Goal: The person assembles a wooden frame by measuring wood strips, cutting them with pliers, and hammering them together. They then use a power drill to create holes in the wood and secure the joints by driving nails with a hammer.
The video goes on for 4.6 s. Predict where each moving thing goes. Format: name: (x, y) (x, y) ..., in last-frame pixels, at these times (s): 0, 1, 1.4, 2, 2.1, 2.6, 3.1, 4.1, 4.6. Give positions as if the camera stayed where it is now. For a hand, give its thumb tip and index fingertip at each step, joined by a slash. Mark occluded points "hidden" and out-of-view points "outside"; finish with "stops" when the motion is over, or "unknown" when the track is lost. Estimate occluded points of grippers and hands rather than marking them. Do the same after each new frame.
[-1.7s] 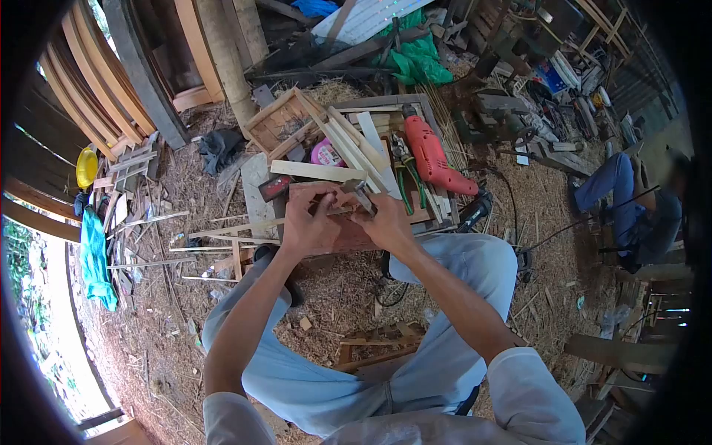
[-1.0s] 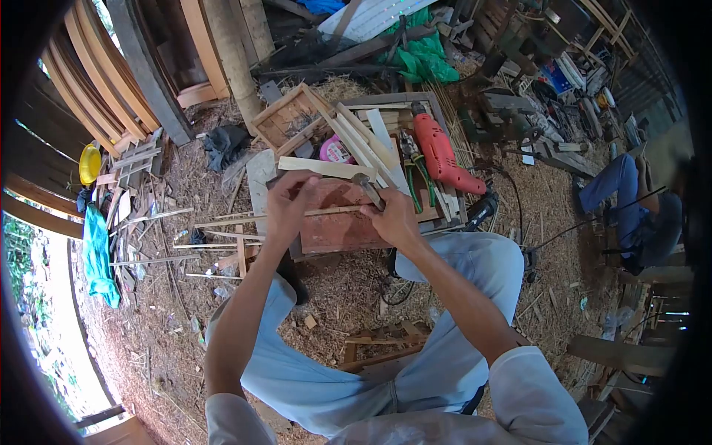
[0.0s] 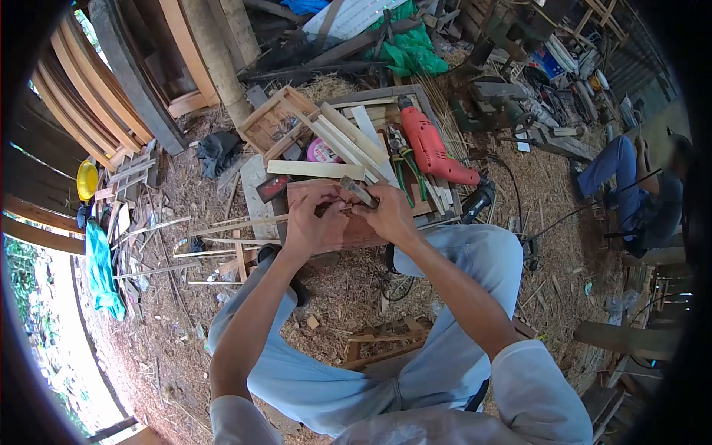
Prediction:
wooden-handled hammer: (364, 196) (362, 196) (361, 195) (360, 195) (359, 195) (360, 194) (362, 195) (370, 216) (369, 213)
right hand: (355, 209)/(362, 190) (352, 203)/(358, 190) (352, 206)/(359, 189) (354, 205)/(361, 190) (353, 204)/(360, 190) (352, 203)/(358, 190) (357, 205)/(358, 190) (372, 223)/(379, 210) (367, 220)/(373, 204)

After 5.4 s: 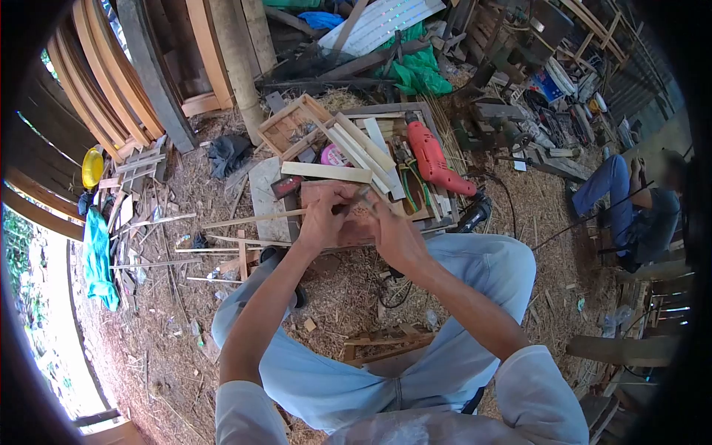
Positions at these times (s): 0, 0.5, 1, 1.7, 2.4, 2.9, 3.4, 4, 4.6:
wooden-handled hammer: (376, 211) (401, 210) (355, 207) (355, 206) (356, 205) (351, 209) (353, 206) (354, 205) (390, 192)
long thin wood strip: (284, 215) (276, 216) (266, 227) (266, 227) (266, 228) (267, 228) (268, 229) (267, 229) (269, 215)
left hand: (345, 208)/(342, 190) (337, 203)/(339, 188) (324, 195)/(322, 189) (322, 199)/(325, 194) (320, 198)/(324, 192) (321, 196)/(325, 190) (322, 197)/(324, 189) (319, 197)/(323, 187) (330, 193)/(329, 183)
right hand: (374, 216)/(382, 207) (392, 206)/(390, 201) (372, 225)/(374, 214) (375, 227)/(378, 212) (376, 226)/(380, 210) (372, 227)/(377, 218) (370, 227)/(378, 218) (371, 226)/(377, 212) (387, 194)/(392, 193)

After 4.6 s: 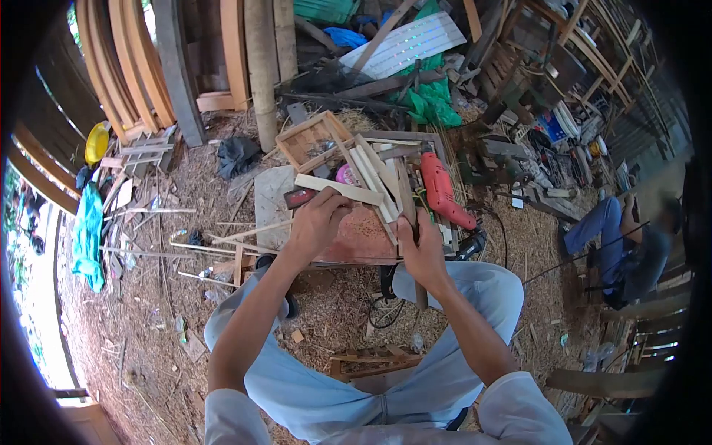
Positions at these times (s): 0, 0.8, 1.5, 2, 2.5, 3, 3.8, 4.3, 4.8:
wooden-handled hammer: (409, 217) (428, 217) (428, 216) (422, 219) (428, 212) (382, 213) (374, 230) stops
long thin wood strip: (283, 224) (333, 238) (354, 242) (377, 250) (345, 237) (278, 250) (289, 230) (274, 238) (294, 209)
green and yellow cutting pliers: (421, 198) (421, 198) (421, 198) (421, 198) (421, 198) (421, 198) (421, 198) (413, 192) (429, 159)
left hand: (345, 211)/(345, 201) (378, 234)/(380, 221) (369, 240)/(387, 229) (367, 247)/(385, 241) (376, 241)/(387, 230) (340, 204)/(338, 186) (349, 198)/(346, 185) (338, 192)/(337, 177) (335, 181)/(333, 162)
right hand: (401, 218)/(404, 218) (409, 231)/(399, 227) (406, 245)/(398, 242) (394, 264)/(396, 252) (412, 237)/(396, 235) (382, 233)/(390, 216) (418, 230)/(431, 195) (407, 213)/(412, 196) (437, 174)/(432, 163)

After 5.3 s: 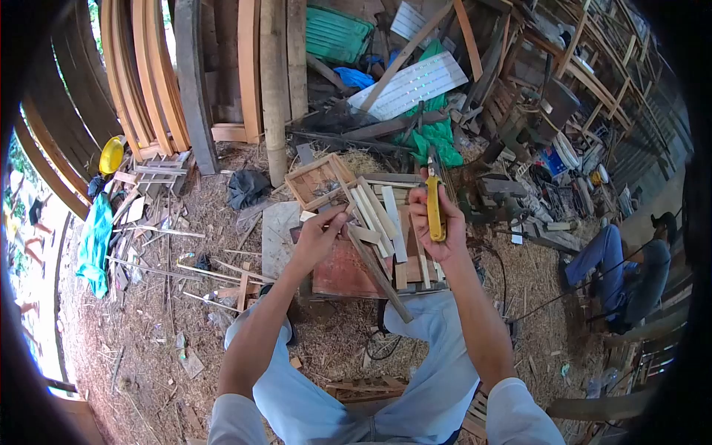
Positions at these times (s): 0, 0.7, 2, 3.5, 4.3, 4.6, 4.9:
long thin wood strip: (311, 245) (321, 236) (276, 253) (268, 268) (276, 269) stops
red power drill: (435, 230) (435, 230) (435, 230) (454, 176) (385, 230) (381, 227) (381, 224)
green and yellow cutting pliers: (434, 200) (390, 201) (348, 179) (370, 253) stops
left hand: (342, 215)/(348, 207) (352, 215)/(351, 212) (319, 211)/(322, 199) (317, 249)/(319, 241) (325, 256)/(327, 252) stops
right hand: (448, 184)/(425, 173) (398, 226)/(391, 189) (355, 190)/(372, 170) (449, 190)/(456, 167) (393, 245)/(390, 198) stops

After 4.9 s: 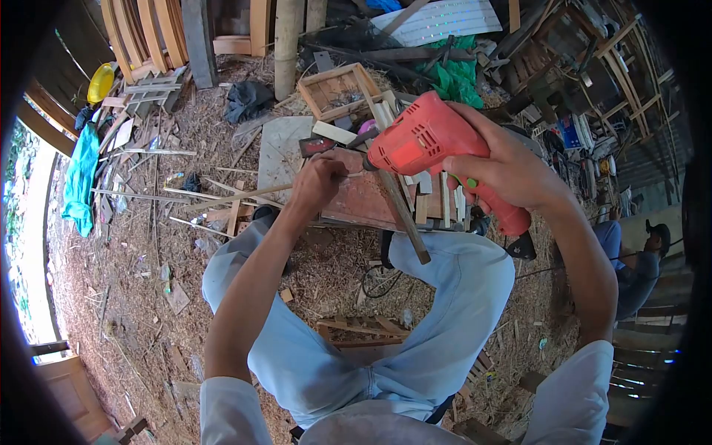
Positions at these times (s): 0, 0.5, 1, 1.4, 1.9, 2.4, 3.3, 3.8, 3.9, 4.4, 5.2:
red power drill: (437, 140) (438, 140) (437, 141) (435, 142) (430, 140) (421, 138) (416, 138) (417, 135) (418, 135) (415, 133) (406, 129)
right hand: (448, 161)/(446, 109) (451, 165)/(445, 117) (449, 163)/(445, 109) (447, 162)/(445, 110) (445, 165)/(439, 107) (438, 162)/(419, 103) (433, 163)/(411, 101) (431, 160)/(410, 106) (430, 158)/(410, 104) (432, 156)/(405, 102) (420, 150)/(397, 106)

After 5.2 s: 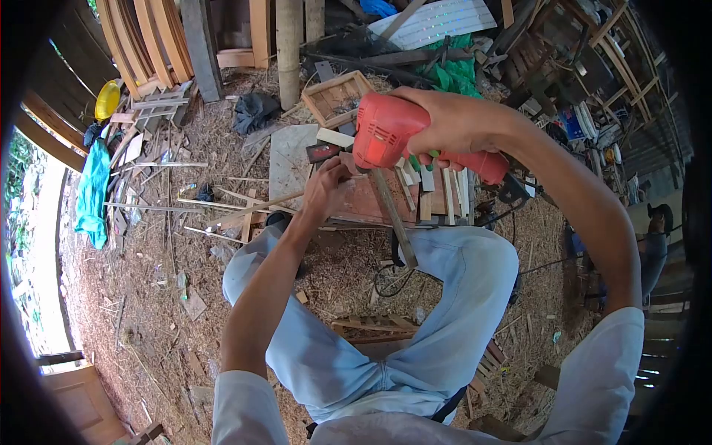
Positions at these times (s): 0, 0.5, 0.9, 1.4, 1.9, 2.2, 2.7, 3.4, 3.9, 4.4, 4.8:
wooden-handled hammer: (389, 206) (389, 206) (389, 206) (389, 206) (389, 206) (389, 206) (389, 206) (394, 200) (407, 200) (356, 103) (351, 103)
long thin wood strip: (286, 197) (289, 190) (290, 190) (292, 190) (295, 190) (299, 195) (297, 197) (287, 200) (281, 195) (264, 170) (270, 170)
red power drill: (400, 131) (406, 128) (442, 92) (469, 133) (467, 141) (462, 148) (458, 146) (465, 152) stops
left hand: (349, 181)/(350, 172) (347, 178)/(351, 172) (347, 178)/(351, 170) (358, 156)/(354, 147) (356, 155)/(351, 148) (358, 157)/(353, 150) (360, 159)/(357, 149) (347, 154)/(343, 146) (332, 138)/(328, 133) (315, 128)/(311, 120) (327, 130)/(325, 122)
right hand: (415, 149)/(393, 111) (418, 143)/(400, 111) (459, 109)/(442, 76) (479, 156)/(481, 120) (477, 162)/(476, 132) (469, 173)/(476, 136) (464, 177)/(470, 133) (376, 178)/(385, 163) (373, 167)/(388, 155) (348, 98)/(351, 96) (348, 96)/(352, 98)

